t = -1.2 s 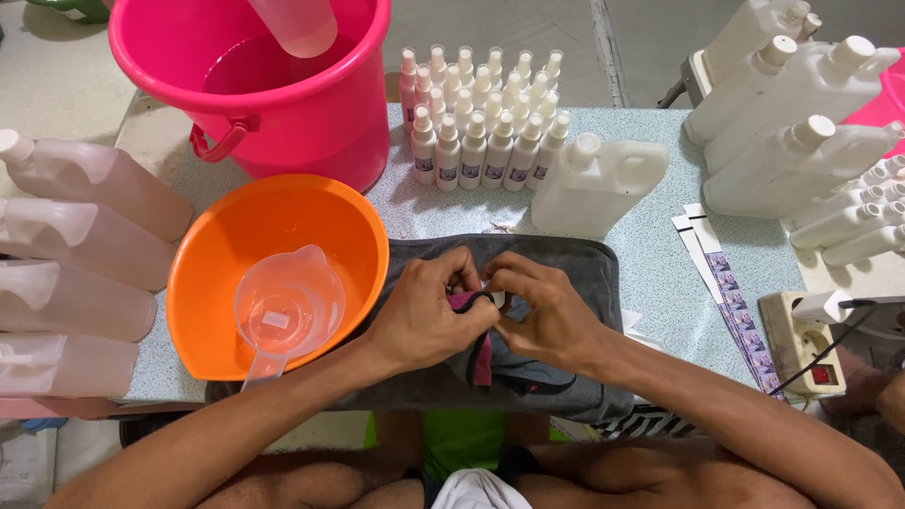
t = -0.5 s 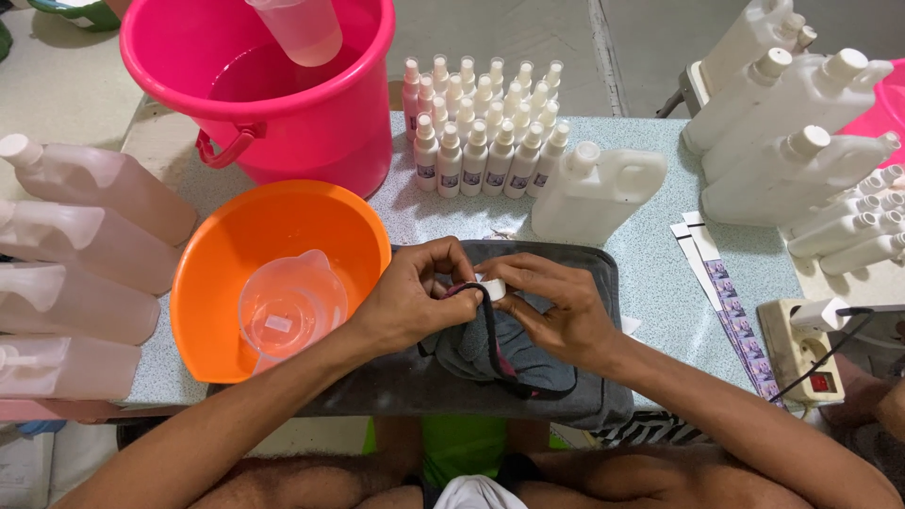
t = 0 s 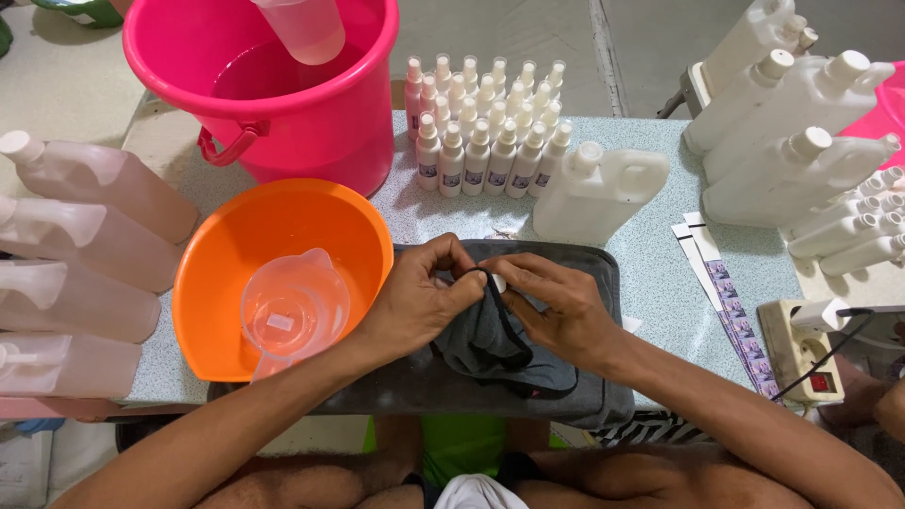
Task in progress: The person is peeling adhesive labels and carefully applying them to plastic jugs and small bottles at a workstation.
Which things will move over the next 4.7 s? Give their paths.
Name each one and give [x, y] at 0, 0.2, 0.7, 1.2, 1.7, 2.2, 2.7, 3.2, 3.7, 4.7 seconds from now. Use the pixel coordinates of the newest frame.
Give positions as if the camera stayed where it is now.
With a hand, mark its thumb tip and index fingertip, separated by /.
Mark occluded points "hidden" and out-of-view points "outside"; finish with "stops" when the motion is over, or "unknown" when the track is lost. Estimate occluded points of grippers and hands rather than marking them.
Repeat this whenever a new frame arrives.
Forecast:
gray and pink cloth: [492, 344] [492, 347] [497, 328] [511, 336] [507, 338] [511, 322] [523, 314] [525, 312] [531, 303] [514, 306]
white plastic cap: [499, 283] [492, 286] [529, 245] [524, 260] [500, 267] [528, 256] [535, 260] hidden hidden hidden
left hand: [486, 277]/[477, 276] [491, 292]/[477, 282] [479, 264]/[473, 258] [458, 290]/[473, 300] [467, 282]/[481, 274] [459, 279]/[469, 267] [521, 309]/[510, 287] [512, 308]/[520, 246] [522, 327]/[530, 220] [514, 285]/[521, 230]
right hand: [497, 289]/[491, 256] [496, 291]/[487, 262] [524, 263]/[522, 239] [528, 266]/[518, 267] [497, 292]/[486, 258] [521, 273]/[516, 231] [520, 278]/[506, 237] [519, 272]/[513, 238] [518, 274]/[521, 242] [533, 247]/[512, 242]

